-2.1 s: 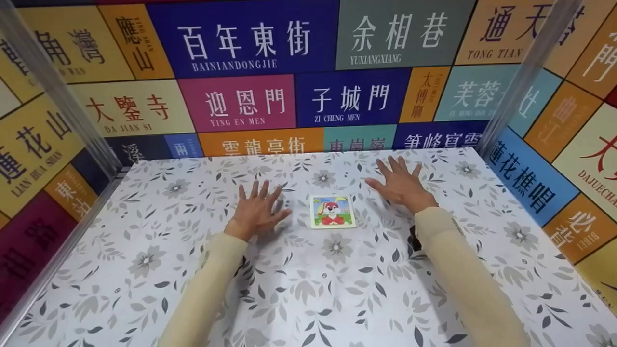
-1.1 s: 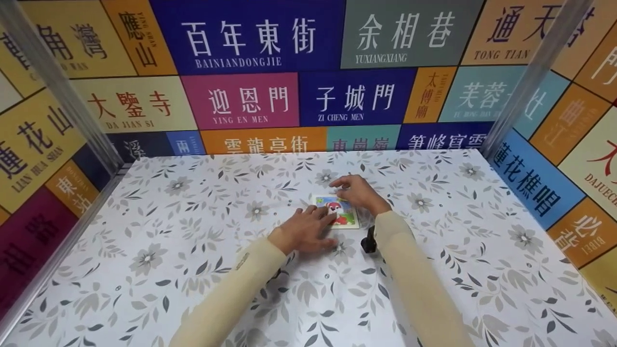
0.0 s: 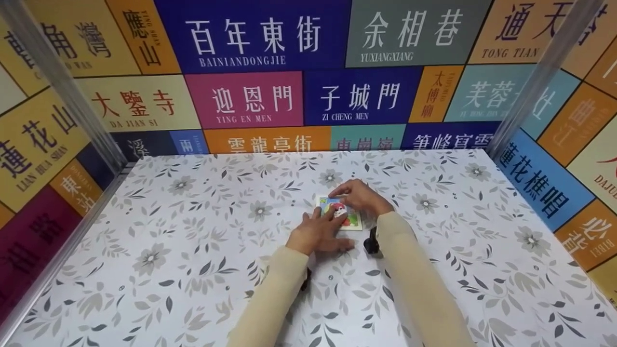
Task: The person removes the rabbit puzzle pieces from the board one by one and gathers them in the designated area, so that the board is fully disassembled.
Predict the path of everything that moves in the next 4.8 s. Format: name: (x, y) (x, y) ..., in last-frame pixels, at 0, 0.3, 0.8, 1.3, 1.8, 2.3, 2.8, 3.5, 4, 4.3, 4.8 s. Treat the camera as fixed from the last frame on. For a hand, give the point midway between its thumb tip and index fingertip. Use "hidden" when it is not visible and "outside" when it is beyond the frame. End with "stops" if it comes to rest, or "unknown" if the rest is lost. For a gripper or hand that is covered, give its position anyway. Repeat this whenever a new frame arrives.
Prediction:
blue sky corner puzzle piece with ear tip: (326, 202) (327, 202) (328, 203) (327, 202) (327, 201) (326, 200) (335, 194) (374, 197) (376, 201) (375, 201) hidden
right hand: (343, 195) (340, 195) (339, 193) (338, 193) (339, 191) (336, 192) (342, 183) (384, 187) (383, 191) (379, 189) (360, 185)

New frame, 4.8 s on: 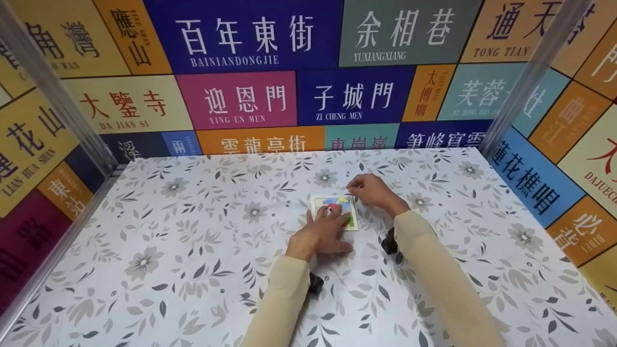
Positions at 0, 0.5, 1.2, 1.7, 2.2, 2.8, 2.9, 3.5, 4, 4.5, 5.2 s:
blue puzzle piece with red rabbit head top: (333, 203) (333, 203) (333, 203) (333, 203) (332, 203) (333, 203) (332, 202) (332, 203) (331, 202) (334, 198) (378, 191)
right hand: (355, 185) (342, 187) (338, 192) (338, 195) (341, 197) (342, 197) (341, 197) (341, 197) (340, 197) (341, 190) (388, 182)

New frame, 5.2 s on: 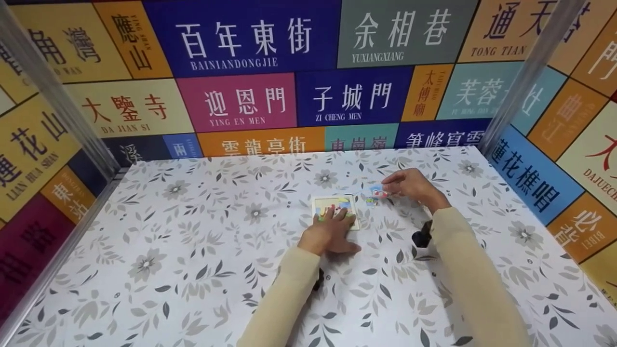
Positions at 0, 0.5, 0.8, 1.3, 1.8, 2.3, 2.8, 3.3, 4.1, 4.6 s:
blue puzzle piece with red rabbit head top: (378, 191) (384, 201) stops
blue corner puzzle piece with yellow sun: (344, 202) (344, 202) (344, 202) (344, 202) (344, 202) (343, 204) (347, 201) (348, 200) (354, 195) (390, 189)
right hand: (388, 182) (395, 192) (394, 192) (385, 190) (357, 192) (348, 198) (349, 201) (351, 198) (361, 187) (398, 180)

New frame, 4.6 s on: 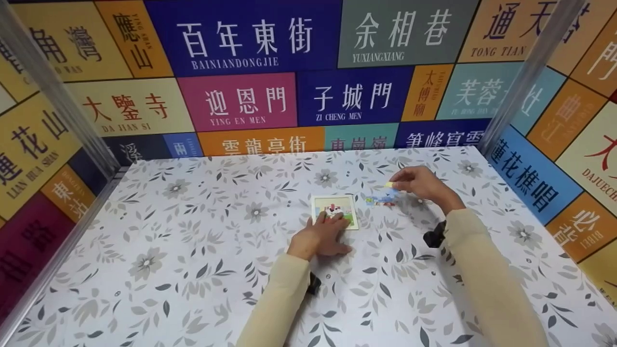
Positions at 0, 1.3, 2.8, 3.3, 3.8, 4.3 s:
blue corner puzzle piece with yellow sun: (390, 189) (402, 200) stops
right hand: (398, 180) (409, 192) (338, 190) (332, 198) stops

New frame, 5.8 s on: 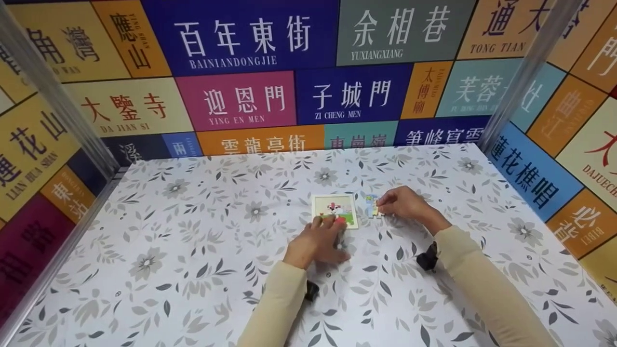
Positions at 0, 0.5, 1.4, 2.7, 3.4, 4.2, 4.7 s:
right hand: (385, 204) (384, 206) (379, 199) (343, 198) stops

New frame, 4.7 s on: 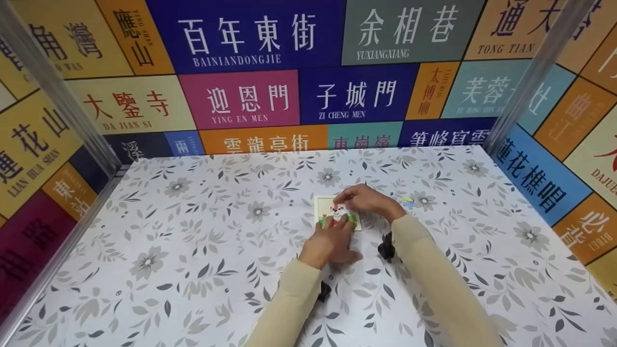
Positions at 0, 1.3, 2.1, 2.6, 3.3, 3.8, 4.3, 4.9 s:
rabbit face puzzle piece: (339, 209) (349, 203) (391, 213) (395, 213) (394, 211) (394, 212) hidden hidden
right hand: (347, 199) (355, 191) (397, 199) (403, 202) (403, 206) (385, 196) (359, 199) (359, 204)

